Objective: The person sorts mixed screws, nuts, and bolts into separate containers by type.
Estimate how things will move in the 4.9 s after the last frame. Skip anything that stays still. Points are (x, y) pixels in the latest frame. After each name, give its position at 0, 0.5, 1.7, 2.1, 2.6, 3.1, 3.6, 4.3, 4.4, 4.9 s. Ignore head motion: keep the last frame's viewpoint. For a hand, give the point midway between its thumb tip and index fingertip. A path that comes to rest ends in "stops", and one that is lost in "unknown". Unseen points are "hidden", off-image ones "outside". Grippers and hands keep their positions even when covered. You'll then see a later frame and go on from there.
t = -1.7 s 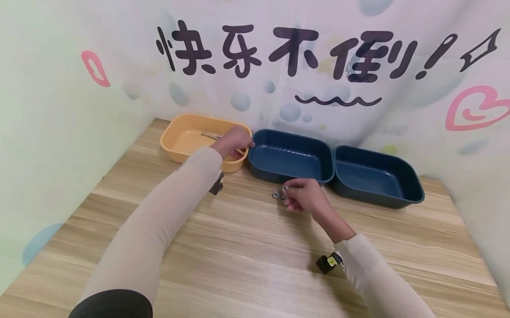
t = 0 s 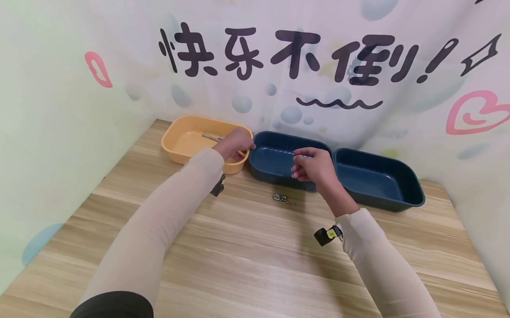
silver hex nut: (290, 164) (286, 174) stops
right hand: (292, 154) (291, 157) (286, 180) (284, 188) (283, 193) stops

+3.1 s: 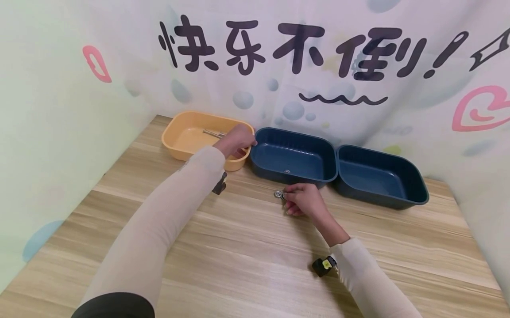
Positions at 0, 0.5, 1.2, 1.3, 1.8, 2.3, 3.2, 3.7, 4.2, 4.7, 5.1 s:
silver hex nut: (284, 194) (284, 195) (284, 194) (284, 194) (283, 191) (281, 185) (285, 162) (292, 154) (298, 150) (295, 170) (295, 170)
right hand: (283, 194) (283, 195) (282, 195) (282, 195) (281, 192) (278, 187) (282, 162) (289, 154) (295, 150) stops

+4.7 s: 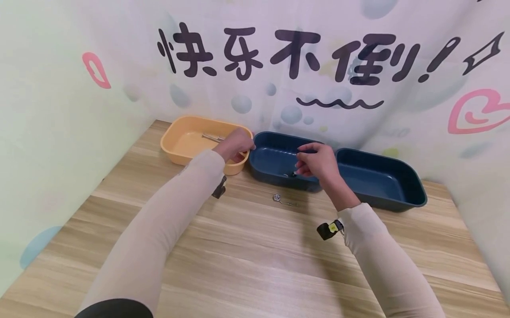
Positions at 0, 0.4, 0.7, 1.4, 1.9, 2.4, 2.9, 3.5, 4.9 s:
right hand: (296, 151) (295, 152) (294, 153) (286, 165) (282, 174) (280, 182) (278, 190) (273, 196) (272, 198)

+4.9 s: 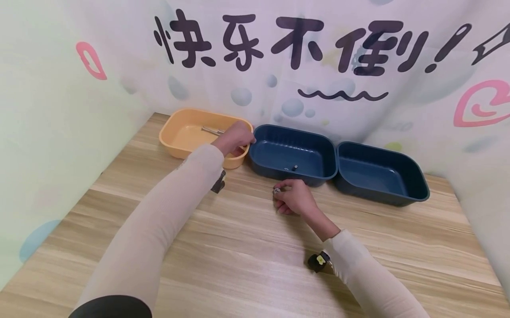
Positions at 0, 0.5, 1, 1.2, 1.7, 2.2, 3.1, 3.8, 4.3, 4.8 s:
silver hex nut: (277, 191) (275, 186) (277, 176) (281, 169) (293, 159) (301, 155) (293, 168) stops
left hand: (252, 140) (251, 140) (251, 140) (251, 139) (251, 141) (251, 140) (251, 140) (251, 140) (251, 138) (243, 127)
right hand: (273, 193) (272, 187) (273, 177) (277, 169) (289, 159) (297, 155) (304, 154) (303, 154) (312, 144) (337, 130)

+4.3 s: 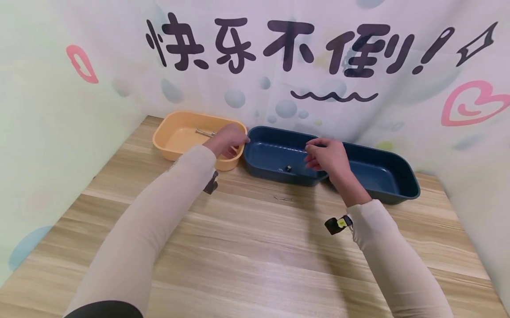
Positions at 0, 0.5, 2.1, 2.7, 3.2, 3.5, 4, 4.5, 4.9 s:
left hand: (245, 139) (237, 128) (276, 187) (275, 196) stops
right hand: (305, 145) (329, 131) (401, 158) (407, 170) (409, 174) stops

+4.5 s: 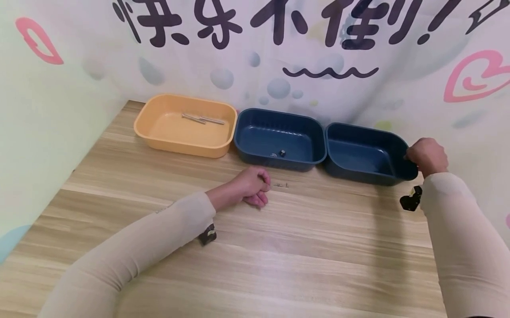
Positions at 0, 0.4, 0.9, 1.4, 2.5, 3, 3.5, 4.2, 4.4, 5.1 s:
tiny silver screw: (269, 185) (271, 185) (281, 182) (305, 171) (337, 150) (344, 150) (343, 152) (353, 161) stops
left hand: (270, 188) (271, 188) (282, 186) (305, 172) (336, 151) (342, 150) (341, 151) (343, 152) (342, 152) (340, 150)

